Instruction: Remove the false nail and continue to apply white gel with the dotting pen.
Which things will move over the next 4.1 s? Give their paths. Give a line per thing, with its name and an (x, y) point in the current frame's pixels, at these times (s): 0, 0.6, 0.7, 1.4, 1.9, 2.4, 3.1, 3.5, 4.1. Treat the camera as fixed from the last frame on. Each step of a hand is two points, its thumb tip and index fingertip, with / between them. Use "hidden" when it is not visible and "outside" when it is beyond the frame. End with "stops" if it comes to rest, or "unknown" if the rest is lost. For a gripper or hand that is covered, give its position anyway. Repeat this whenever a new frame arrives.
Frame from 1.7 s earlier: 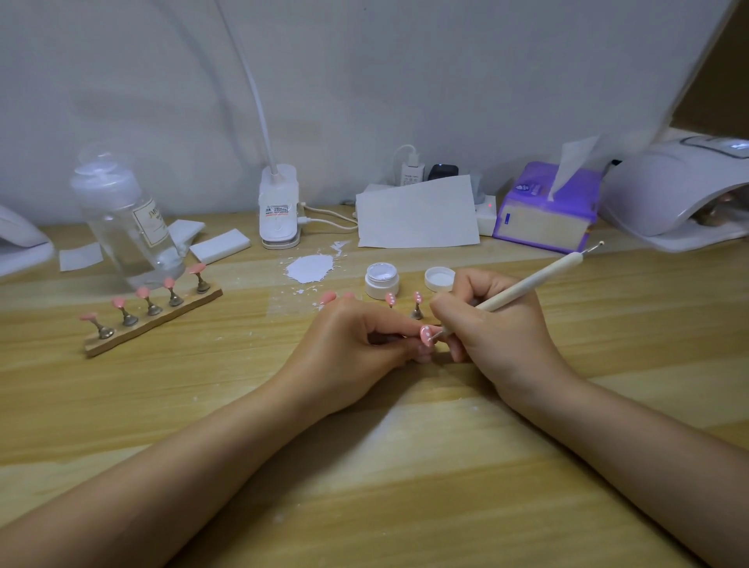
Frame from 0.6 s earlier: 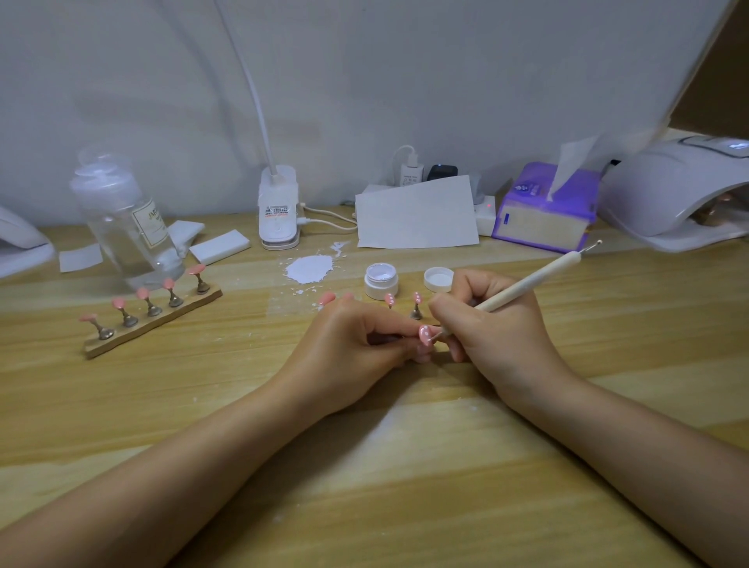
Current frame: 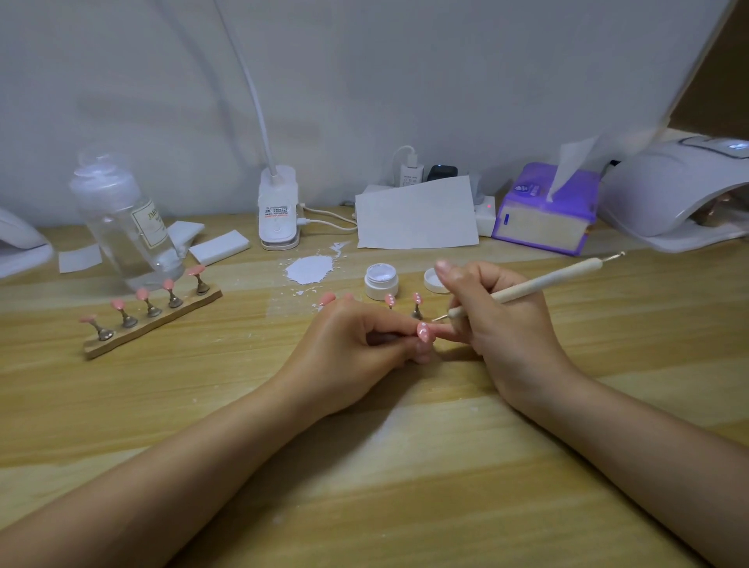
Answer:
white dotting pen: (529, 287) (521, 297) (520, 296) (516, 297) (517, 295) (515, 296) (516, 297) (518, 295) (544, 291)
pink false nail on metal stand: (424, 333) (418, 325) (418, 327) (418, 329) (419, 330) (419, 330) (419, 330) (419, 329) (352, 249)
left hand: (430, 338)/(450, 340) (434, 335)/(453, 334) (434, 336)/(455, 338) (434, 339)/(449, 338) (431, 340)/(449, 338) (432, 339)/(451, 339) (430, 339)/(449, 338) (431, 338)/(448, 335) (363, 258)/(370, 241)
right hand: (429, 260)/(461, 298) (418, 298)/(464, 312) (420, 300)/(463, 315) (417, 304)/(461, 319) (418, 304)/(462, 317) (416, 303)/(459, 319) (417, 303)/(458, 317) (424, 301)/(464, 313) (442, 266)/(477, 301)

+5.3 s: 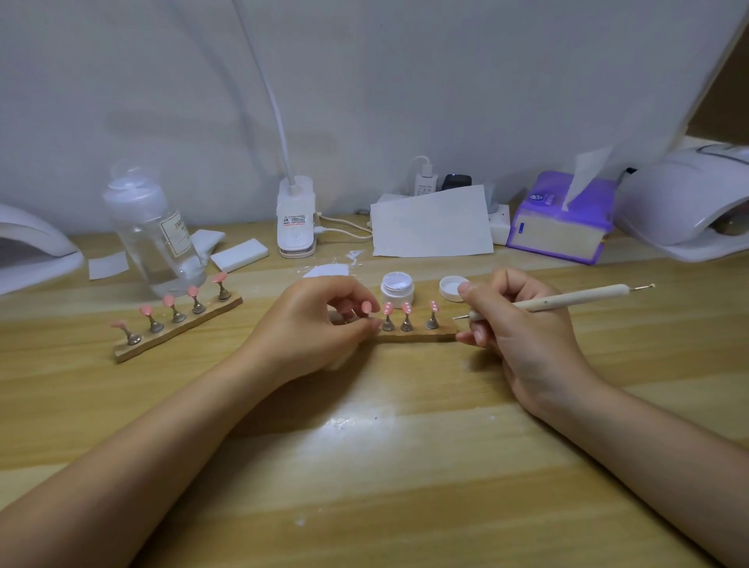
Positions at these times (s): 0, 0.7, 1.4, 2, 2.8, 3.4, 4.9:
white dotting pen: (554, 301) (558, 299) (532, 257) (422, 232) (551, 287) (544, 302) (540, 301)
pink false nail on metal stand: (366, 308) (384, 298) (445, 343) (443, 338) (443, 339) (446, 345) (446, 346)
left hand: (378, 318)/(376, 316) (396, 289)/(388, 294) (449, 354)/(457, 351) (446, 348)/(458, 348) (441, 346)/(455, 356) (440, 348)/(469, 350) (445, 347)/(466, 353)
right hand: (452, 281)/(493, 309) (457, 272)/(494, 303) (459, 213)/(458, 268) (386, 245)/(408, 257) (454, 248)/(464, 284) (445, 306)/(482, 322) (442, 309)/(477, 323)

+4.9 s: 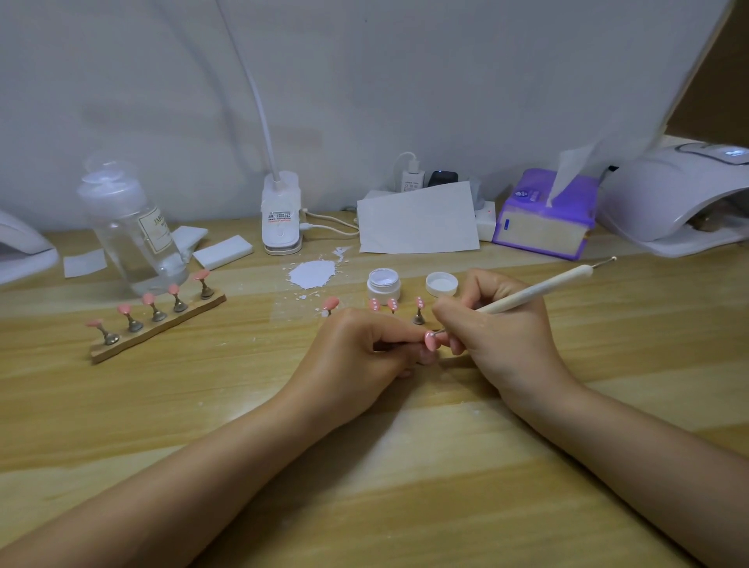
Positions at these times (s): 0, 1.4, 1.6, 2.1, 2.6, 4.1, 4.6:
left hand: (431, 343)/(451, 348) (432, 342)/(459, 343) (429, 342)/(454, 345) (431, 345)/(459, 343) (433, 346)/(458, 341) (433, 346)/(459, 335) (431, 346)/(458, 330)

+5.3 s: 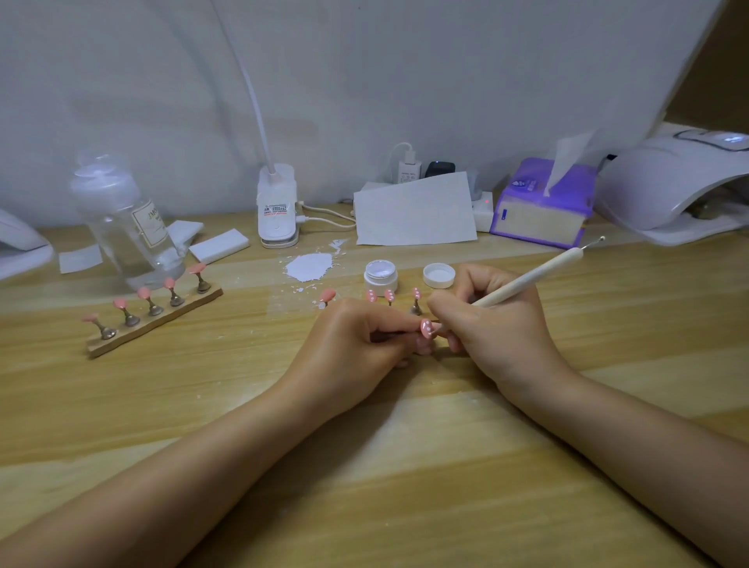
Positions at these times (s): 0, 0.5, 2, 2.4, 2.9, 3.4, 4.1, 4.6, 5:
white dotting pen: (517, 285) (531, 281) (519, 293) (519, 292) (518, 293) (519, 292) (516, 293) (524, 291) (540, 284)
pink false nail on metal stand: (426, 329) (425, 323) (418, 316) (418, 316) (417, 317) (419, 319) (419, 319) (419, 318) (381, 264)
left hand: (425, 337)/(454, 324) (433, 331)/(455, 322) (429, 326)/(448, 327) (429, 328)/(450, 328) (428, 326)/(449, 330) (429, 329)/(450, 328) (430, 329)/(448, 329) (428, 327)/(449, 324) (388, 264)/(397, 252)
right hand: (423, 298)/(462, 312) (430, 258)/(468, 295) (418, 294)/(459, 308) (418, 298)/(460, 310) (423, 300)/(459, 311) (425, 305)/(455, 317) (417, 305)/(457, 313) (419, 294)/(464, 309) (445, 256)/(485, 286)

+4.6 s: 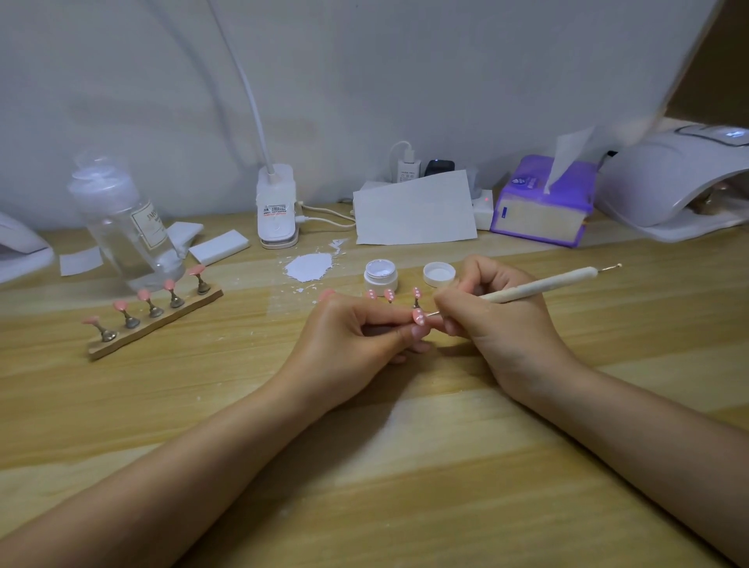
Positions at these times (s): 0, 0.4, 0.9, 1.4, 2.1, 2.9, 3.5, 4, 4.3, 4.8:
white dotting pen: (524, 289) (540, 282) (537, 283) (532, 283) (528, 284) (530, 284) (536, 287) (500, 210) (424, 183) (437, 205)
pink false nail on metal stand: (419, 317) (380, 263) (331, 271) (348, 292) stops
large pink false nail on metal stand: (325, 295) (325, 295) (325, 295) (325, 295) (325, 295) (326, 296) (429, 337) (415, 326) stops
left hand: (428, 326)/(449, 323) (387, 264)/(396, 252) (345, 273)/(346, 272) (358, 295)/(364, 295) (362, 308)/(364, 291) (339, 299)/(336, 304) (434, 350)/(443, 349) (420, 337)/(433, 340) (430, 333)/(439, 331) (426, 337)/(438, 335)
right hand: (419, 293)/(464, 308) (444, 255)/(485, 284) (440, 260)/(479, 286) (436, 263)/(476, 289) (429, 269)/(473, 297) (430, 266)/(467, 292) (440, 258)/(473, 273) (440, 171)/(465, 227) (438, 180)/(408, 159) (406, 169)/(411, 172)

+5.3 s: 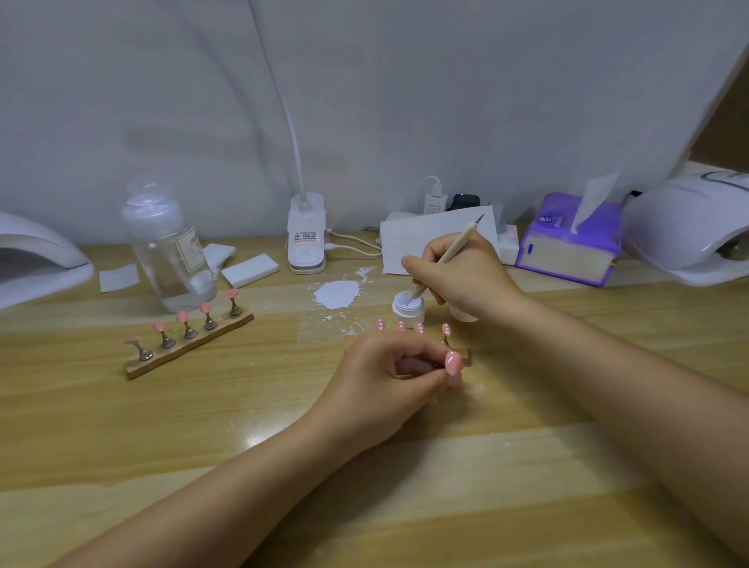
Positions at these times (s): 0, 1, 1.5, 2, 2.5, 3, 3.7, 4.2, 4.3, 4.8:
white dotting pen: (447, 256) (569, 331) (556, 328) stops
right hand: (403, 257)/(420, 284) (461, 299)/(492, 332) (457, 324)/(501, 349) stops

